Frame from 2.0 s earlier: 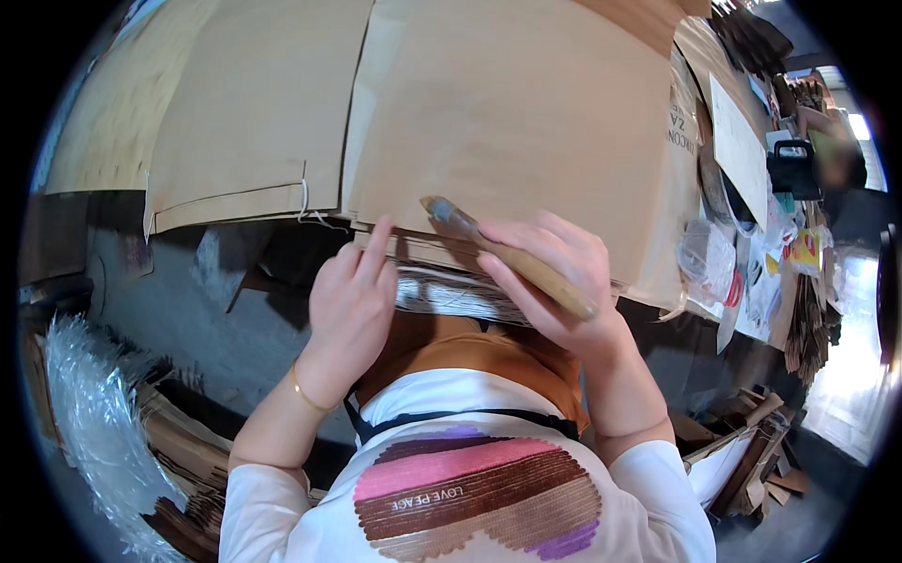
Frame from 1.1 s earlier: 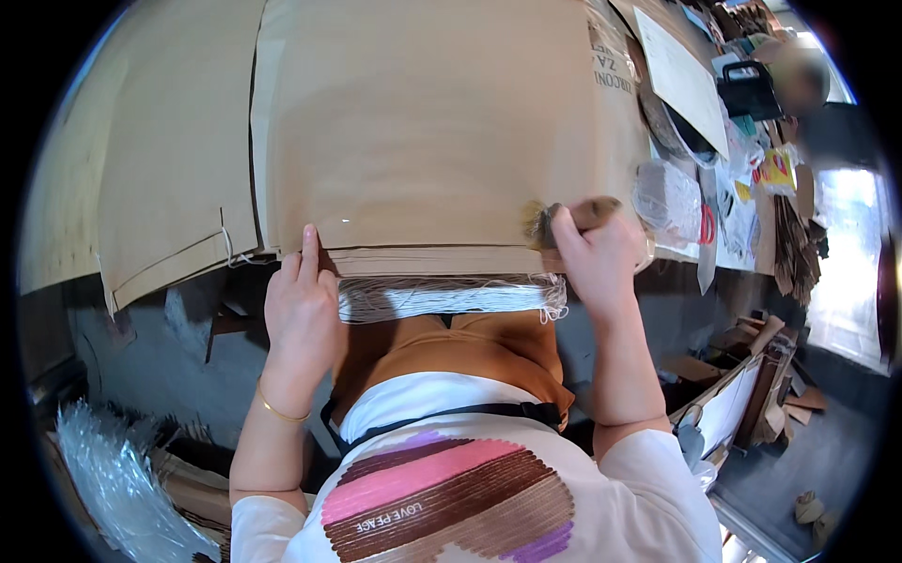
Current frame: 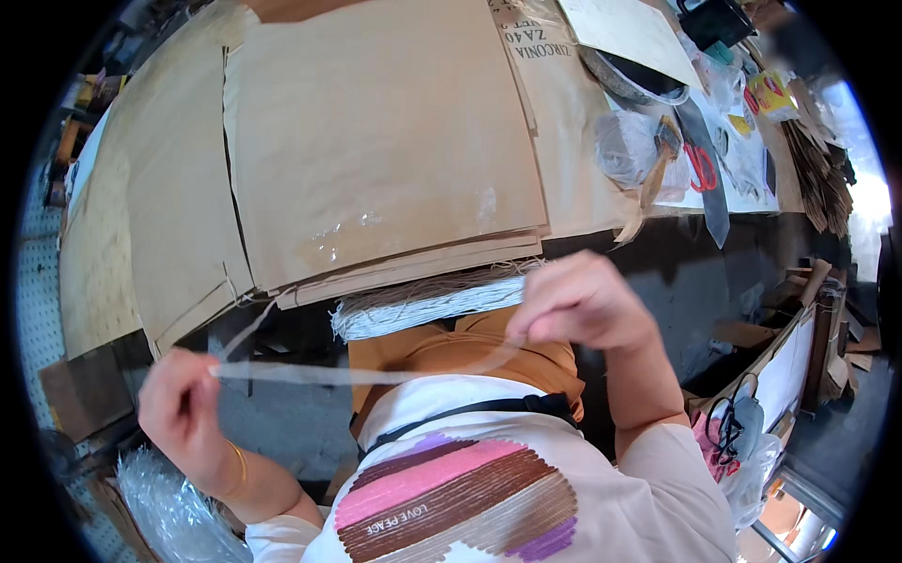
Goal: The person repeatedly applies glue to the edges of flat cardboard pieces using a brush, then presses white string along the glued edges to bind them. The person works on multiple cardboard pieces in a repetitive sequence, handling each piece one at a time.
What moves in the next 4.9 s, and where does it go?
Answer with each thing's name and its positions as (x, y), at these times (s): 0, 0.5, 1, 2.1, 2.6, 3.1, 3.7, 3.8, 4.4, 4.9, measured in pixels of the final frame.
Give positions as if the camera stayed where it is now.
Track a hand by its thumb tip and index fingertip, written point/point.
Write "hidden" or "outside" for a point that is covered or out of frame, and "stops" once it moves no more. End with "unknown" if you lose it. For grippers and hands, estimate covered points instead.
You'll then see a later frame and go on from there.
wooden-handled glue brush: (657, 169) (657, 169) (657, 169) (657, 169) (657, 169) (657, 169) (657, 169) (657, 169) (657, 169) (693, 172)
brown paper bag sheet: (383, 127) (383, 127) (383, 127) (367, 128) (365, 131) (379, 113) (282, 119) (203, 166) (169, 203) (177, 203)
white string: (359, 376) (352, 372) (400, 224) (365, 229) (499, 214) (508, 197) (431, 271) (343, 270) (227, 288) (227, 288)
left hand: (208, 362)/(207, 367) (285, 366)/(283, 361) (283, 253)/(280, 250) (309, 280)/(300, 254) (343, 252)/(315, 210) (292, 256)/(266, 224) (224, 320)/(230, 322) (177, 330)/(184, 336) (177, 332)/(169, 329) (392, 325)/(394, 317)
right hand: (528, 324)/(515, 324) (430, 378)/(426, 386) (529, 203)/(533, 201) (503, 196)/(508, 197) (433, 219)/(435, 192) (525, 211)/(551, 178) (465, 231)/(463, 212) (364, 231)/(359, 212) (448, 294)/(436, 284) (693, 172)/(698, 163)

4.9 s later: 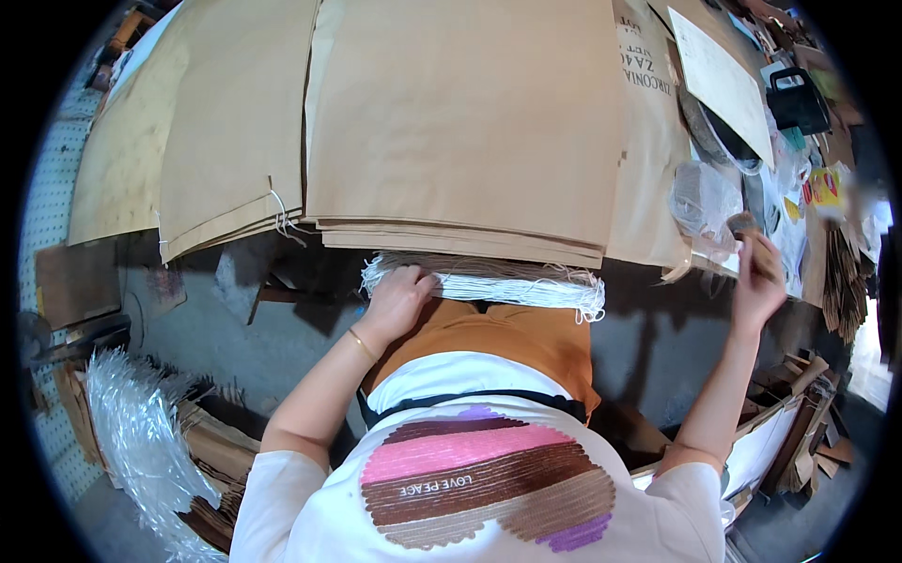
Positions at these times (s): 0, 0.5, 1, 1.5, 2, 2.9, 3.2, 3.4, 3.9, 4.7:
wooden-handled glue brush: (750, 242) (462, 208) (551, 201) (500, 192) (721, 199) (725, 224) stops
white string: hidden hidden hidden hidden hidden (487, 210) (475, 194) (485, 199) (464, 199) (597, 220)
left hand: (428, 293)/(432, 286) (378, 296)/(374, 286) (361, 256)/(359, 239) (351, 248)/(352, 241) (353, 248)/(349, 253) (311, 206)/(306, 200) (344, 194)/(339, 191) (336, 189)/(338, 177) (356, 224)/(366, 194) (443, 242)/(426, 171)
right hand: (749, 241)/(755, 234) (455, 198)/(455, 200) (549, 183)/(561, 199) (475, 175)/(478, 193) (749, 197)/(735, 182) (637, 246)/(634, 235) (597, 220)/(603, 217) (595, 234)/(615, 231) (572, 230)/(571, 222) (439, 241)/(462, 179)

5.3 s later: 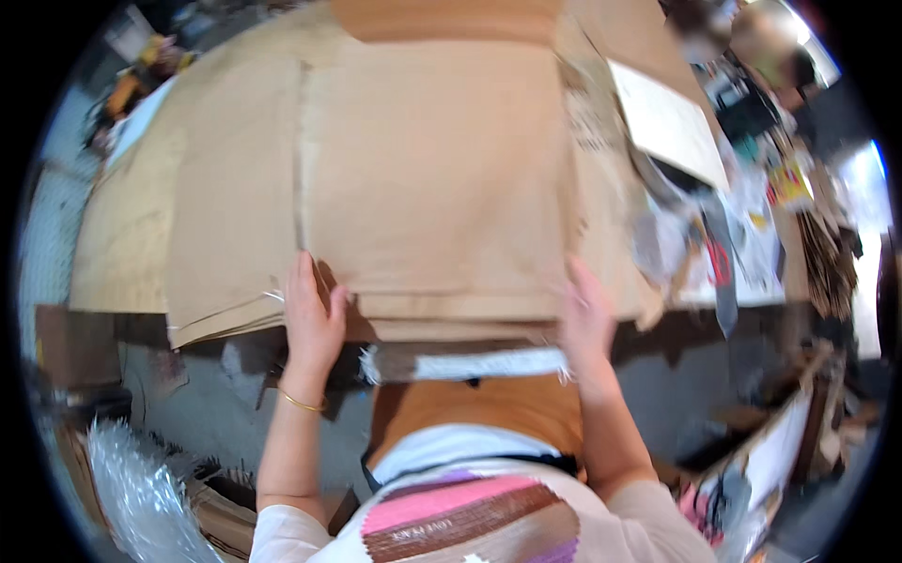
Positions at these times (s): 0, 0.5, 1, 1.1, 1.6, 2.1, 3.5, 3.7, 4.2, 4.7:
wooden-handled glue brush: (688, 260) (688, 260) (688, 260) (688, 260) (692, 255) (713, 185) (395, 314) (392, 311) (553, 283) (685, 271)
brown paper bag sheet: (440, 162) (394, 153) (211, 200) (219, 199) (268, 219) stops
white string: (550, 308) (540, 323) (298, 291) (297, 303) (293, 305) stops
left hand: (343, 288)/(306, 252) (312, 322)/(314, 328) (156, 317)/(165, 328) (164, 321)/(168, 328) (335, 281)/(304, 244) (327, 277)/(306, 244) (366, 359)/(362, 351) (368, 358)/(364, 351) (357, 351)/(356, 358) (380, 385)/(376, 387)
right hand: (570, 291)/(570, 262) (552, 298)/(544, 282) (302, 280)/(301, 263) (305, 321)/(301, 295) (692, 296)/(682, 258) (711, 179)/(714, 190) (405, 319)/(400, 302) (398, 316)/(401, 302) (554, 274)/(558, 274) (694, 280)/(686, 261)

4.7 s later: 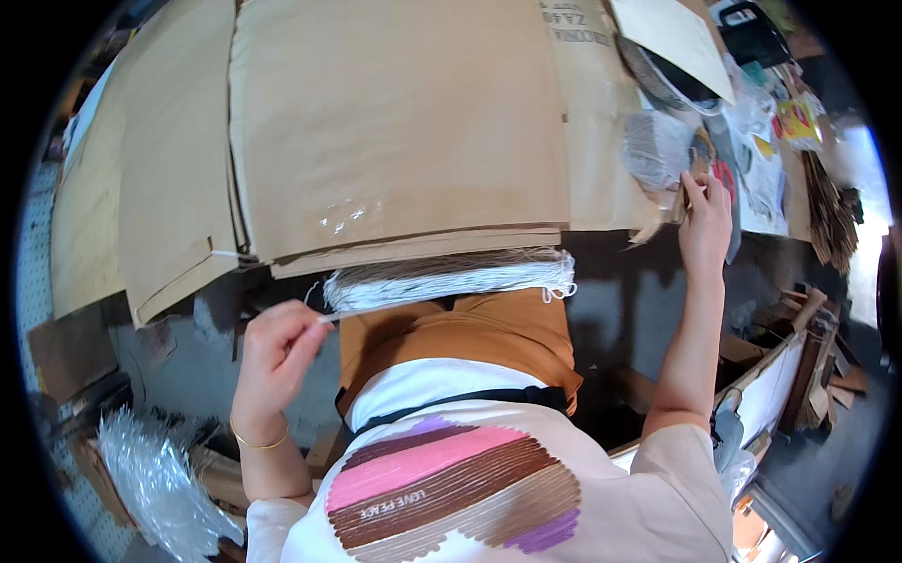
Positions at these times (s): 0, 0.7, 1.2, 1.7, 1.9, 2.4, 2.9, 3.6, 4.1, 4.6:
white string: (381, 307) (420, 201) (424, 203) (435, 201) (439, 201) (437, 203) (440, 203) (442, 201) (425, 204) (423, 205)
left hand: (323, 325)/(321, 327) (289, 226)/(289, 220) (287, 234)/(289, 219) (299, 241)/(309, 218) stops
right hand: (698, 193)/(689, 170) (556, 197)/(557, 192) (535, 214)/(567, 212) (552, 213)/(577, 204) (539, 216)/(577, 212) (546, 215)/(577, 208) (541, 217)/(579, 212) (515, 219)/(562, 206) (512, 227)/(533, 200) (525, 225)/(536, 212)

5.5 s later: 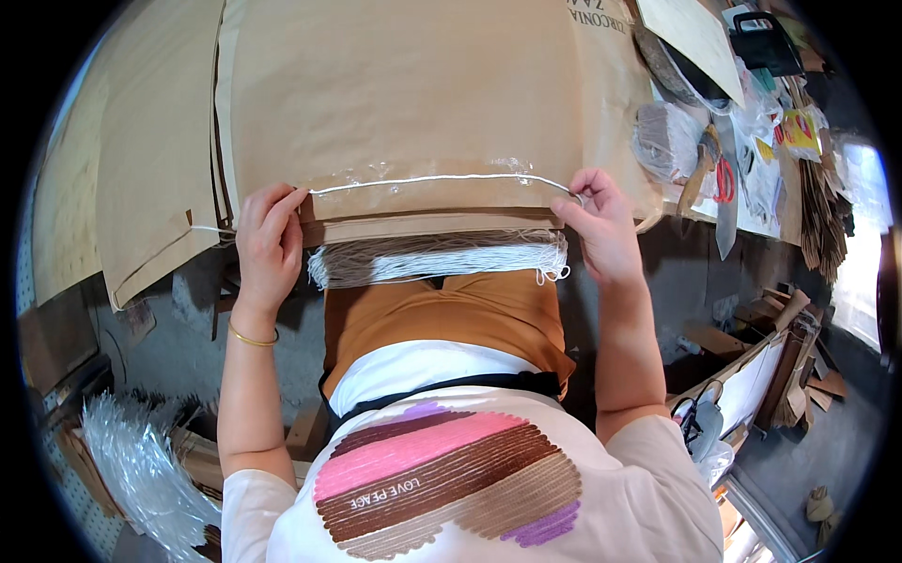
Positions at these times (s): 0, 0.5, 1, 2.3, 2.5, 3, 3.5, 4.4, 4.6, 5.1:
brown paper bag sheet: (406, 91) (396, 90) (387, 71) (395, 19) (392, 25) (403, 30) (403, 28) (394, 9) (386, 17) (125, 137)
white string: (441, 176) (425, 177) hidden (552, 184) (547, 181) (546, 181) (542, 183) (591, 196) (575, 241) (226, 217)
left hand: (290, 210)/(301, 190) (290, 218)/(302, 190) (293, 194)/(284, 192) (273, 197)/(239, 160) (280, 196)/(242, 152) (291, 209)/(260, 169) (285, 204)/(265, 169) (271, 198)/(229, 174) (266, 223)/(273, 232) (87, 283)/(99, 291)
right hand: (553, 203)/(572, 189) (549, 185)/(564, 173) (530, 161)/(538, 166) (559, 181)/(576, 150) (555, 183)/(578, 149) (550, 183)/(583, 157) (550, 175)/(572, 154) (596, 179)/(598, 156) (586, 187)/(587, 199) (233, 182)/(237, 183)

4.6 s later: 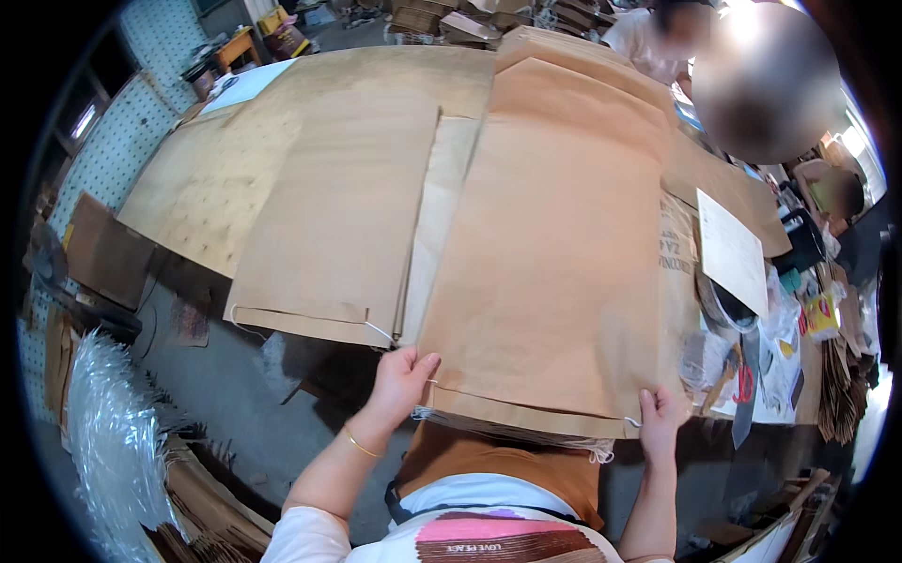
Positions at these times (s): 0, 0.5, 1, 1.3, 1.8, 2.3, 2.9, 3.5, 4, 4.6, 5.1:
wooden-handled glue brush: (722, 380) (722, 380) (722, 380) (725, 383) (752, 309) (766, 298) (510, 375) (590, 378) (717, 348) (718, 381) (718, 381)
brown paper bag sheet: (552, 246) (327, 205) (355, 210) stops
white string: (633, 421) (382, 328) (378, 343) stops
white string: hidden hidden hidden hidden hidden hidden hidden hidden hidden (498, 456) (540, 366)
left hand: (431, 354)/(429, 361) (211, 274)/(216, 288) (378, 345)/(370, 331) (428, 323)/(412, 286) (459, 425)/(467, 416) (464, 432)/(474, 427) (431, 396)/(431, 390) (430, 397)/(430, 394) (434, 391)/(428, 391) (448, 426)/(449, 424) (438, 343)/(438, 337)
right hand: (642, 392)/(640, 400) (398, 306)/(397, 307) (697, 395)/(697, 373) (716, 401)/(720, 382) (754, 298)/(752, 310) (773, 278)/(776, 296) (506, 378)/(504, 362) (582, 374)/(583, 374) (732, 360)/(728, 351) (569, 479)/(560, 475) (623, 388)/(628, 385)

